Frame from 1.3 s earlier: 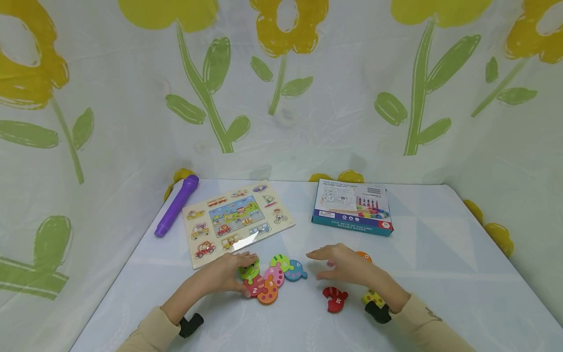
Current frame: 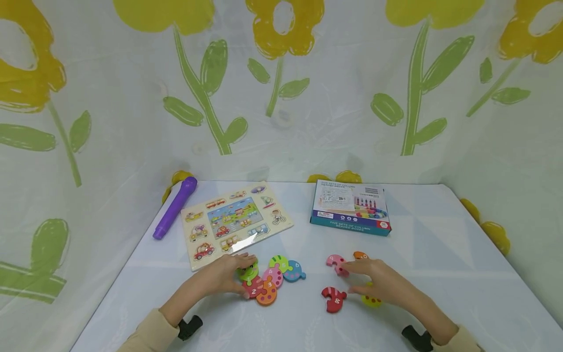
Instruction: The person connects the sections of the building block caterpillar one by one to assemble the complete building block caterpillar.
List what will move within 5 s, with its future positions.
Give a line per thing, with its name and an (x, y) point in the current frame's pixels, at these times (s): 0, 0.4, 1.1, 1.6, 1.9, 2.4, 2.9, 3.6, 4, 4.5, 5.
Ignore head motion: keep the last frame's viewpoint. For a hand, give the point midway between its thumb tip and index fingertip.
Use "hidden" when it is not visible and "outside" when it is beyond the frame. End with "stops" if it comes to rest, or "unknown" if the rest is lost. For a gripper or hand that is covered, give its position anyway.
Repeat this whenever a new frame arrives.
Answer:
yellow dotted caterpillar block: (371, 296) (371, 296) (373, 295) (373, 295) (370, 291) (356, 283) (337, 280) (317, 278) (312, 277) (308, 276) (307, 276)
right hand: (343, 283) (354, 292) (366, 299) (368, 299) (366, 294) (352, 284) (332, 280) (313, 278) (308, 277) (304, 277) (302, 276)

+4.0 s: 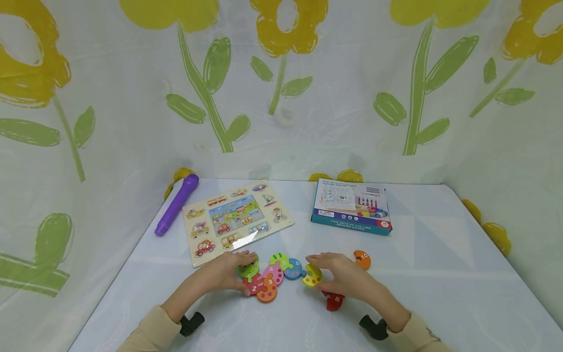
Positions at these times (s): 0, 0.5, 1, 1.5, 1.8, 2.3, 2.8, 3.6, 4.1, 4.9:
red striped caterpillar block: (334, 300) (334, 300) (334, 300) (334, 300) (334, 300) (334, 300) (334, 300) (333, 297) (331, 296) (328, 283)
right hand: (308, 275) (304, 275) (302, 275) (302, 274) (305, 275) (314, 274) (320, 289) (329, 307) (325, 305) (324, 288)

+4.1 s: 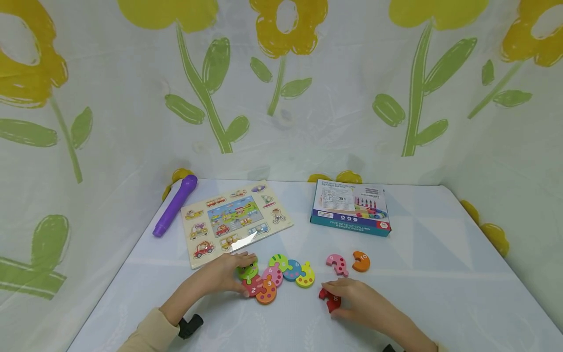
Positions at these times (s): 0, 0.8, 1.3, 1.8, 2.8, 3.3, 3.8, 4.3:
red striped caterpillar block: (331, 297) (328, 284) (323, 273) (318, 267) (312, 261) stops
right hand: (325, 306) (324, 289) (319, 277) (314, 269) (308, 264) (305, 265) (307, 265) (314, 267)

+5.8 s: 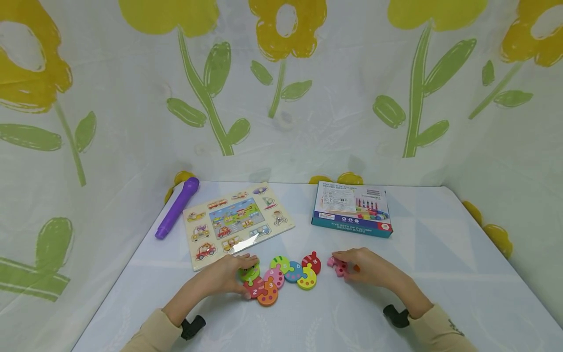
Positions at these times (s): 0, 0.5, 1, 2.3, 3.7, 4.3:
pink dotted caterpillar block: (339, 266) (332, 260) (327, 255) (320, 254) stops
right hand: (336, 269) (330, 263) (325, 258) (318, 257) (328, 262) (342, 264)

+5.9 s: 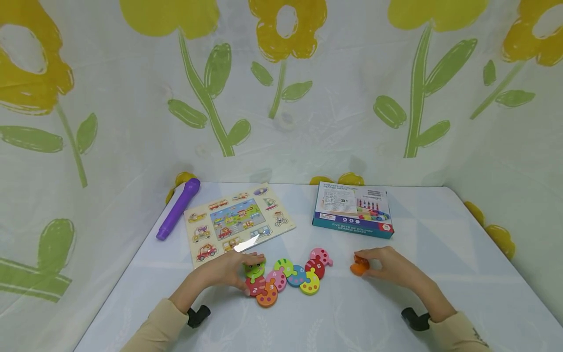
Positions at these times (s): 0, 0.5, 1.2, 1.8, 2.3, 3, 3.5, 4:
orange caterpillar tail block: (360, 266) (350, 263) (338, 263) (334, 262) (334, 263) (333, 264) (336, 264) hidden
right hand: (357, 267) (347, 266) (336, 266) (331, 265) (331, 265) (328, 266) (332, 267) unknown

